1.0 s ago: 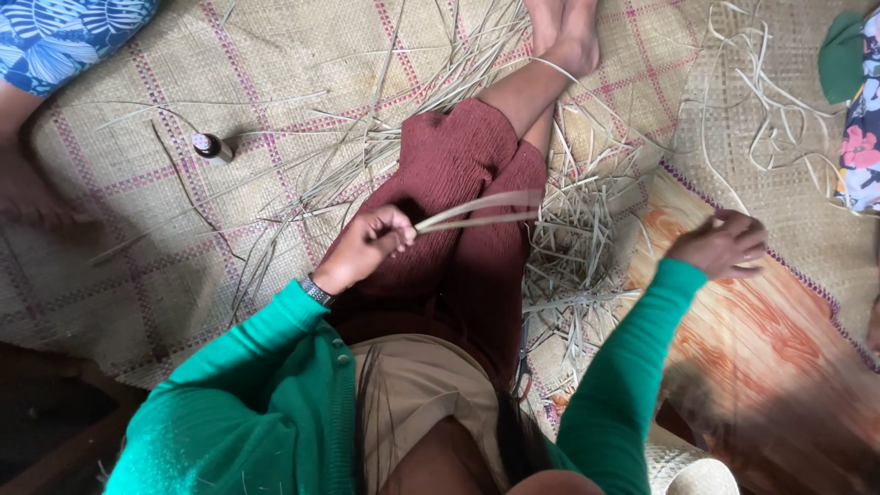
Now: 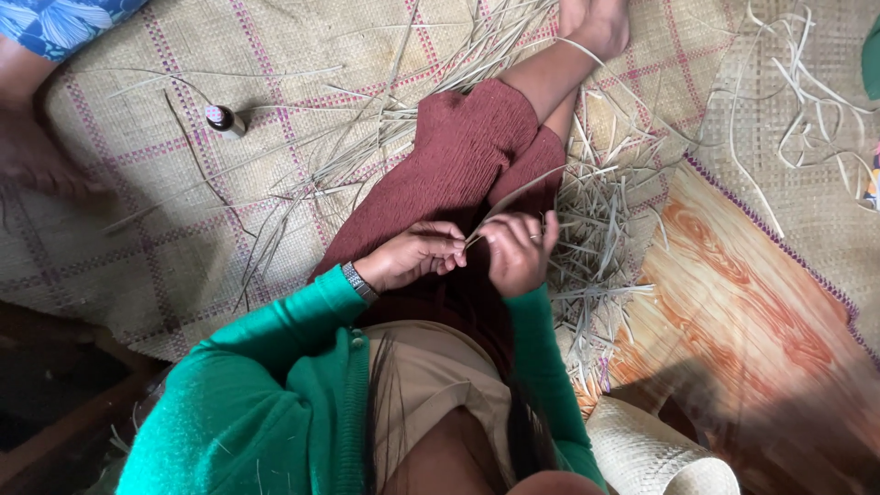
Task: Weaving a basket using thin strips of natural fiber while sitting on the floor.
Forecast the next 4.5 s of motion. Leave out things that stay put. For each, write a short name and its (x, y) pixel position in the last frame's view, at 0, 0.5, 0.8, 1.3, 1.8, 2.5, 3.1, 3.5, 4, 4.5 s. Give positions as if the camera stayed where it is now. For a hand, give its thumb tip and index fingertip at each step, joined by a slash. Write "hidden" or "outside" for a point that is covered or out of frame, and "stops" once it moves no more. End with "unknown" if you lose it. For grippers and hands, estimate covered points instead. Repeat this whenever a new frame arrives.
folded pale fiber strip: (512, 198) (492, 255) (476, 180) (509, 165) (520, 160) (531, 187) (539, 112) (450, 98) (507, 140) (611, 240)
left hand: (462, 246)/(462, 253) (414, 278)/(417, 283) (385, 217)/(394, 223) (473, 227)/(471, 232) (473, 235)/(469, 241) (406, 236)/(410, 233) (415, 214)/(418, 212) (443, 191)/(441, 195) (495, 212)/(491, 218) (476, 238)/(467, 235)
right hand: (495, 230)/(487, 231) (672, 242)/(663, 230) (800, 279)/(795, 269) (483, 213)/(476, 205) (499, 204)/(497, 201) (641, 148)/(634, 149) (671, 110)/(668, 113) (611, 128)/(607, 140) (557, 142)/(512, 163) (605, 225)/(588, 220)

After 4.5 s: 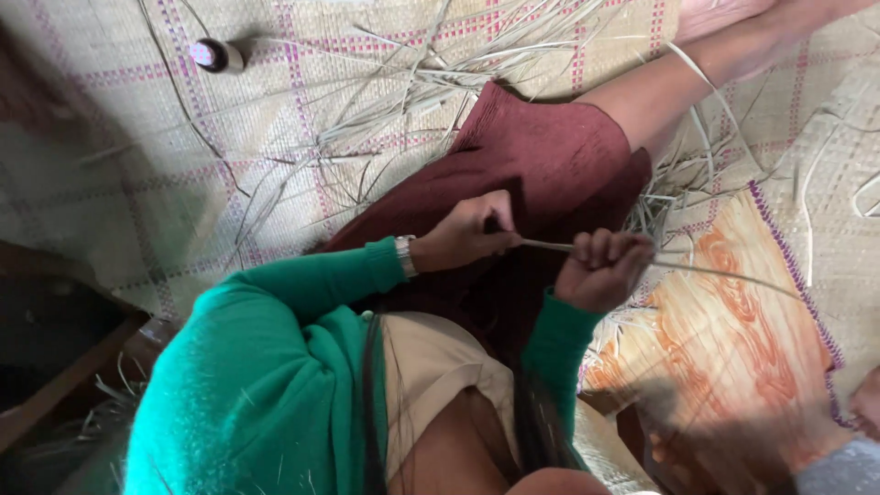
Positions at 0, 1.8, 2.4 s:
folded pale fiber strip: (655, 263) (490, 220) (490, 220)
left hand: (519, 237)/(511, 232) (474, 62)/(473, 75) (522, 184)/(536, 176)
right hand: (651, 246)/(634, 238) (520, 175)/(517, 150) (576, 185)/(567, 175)

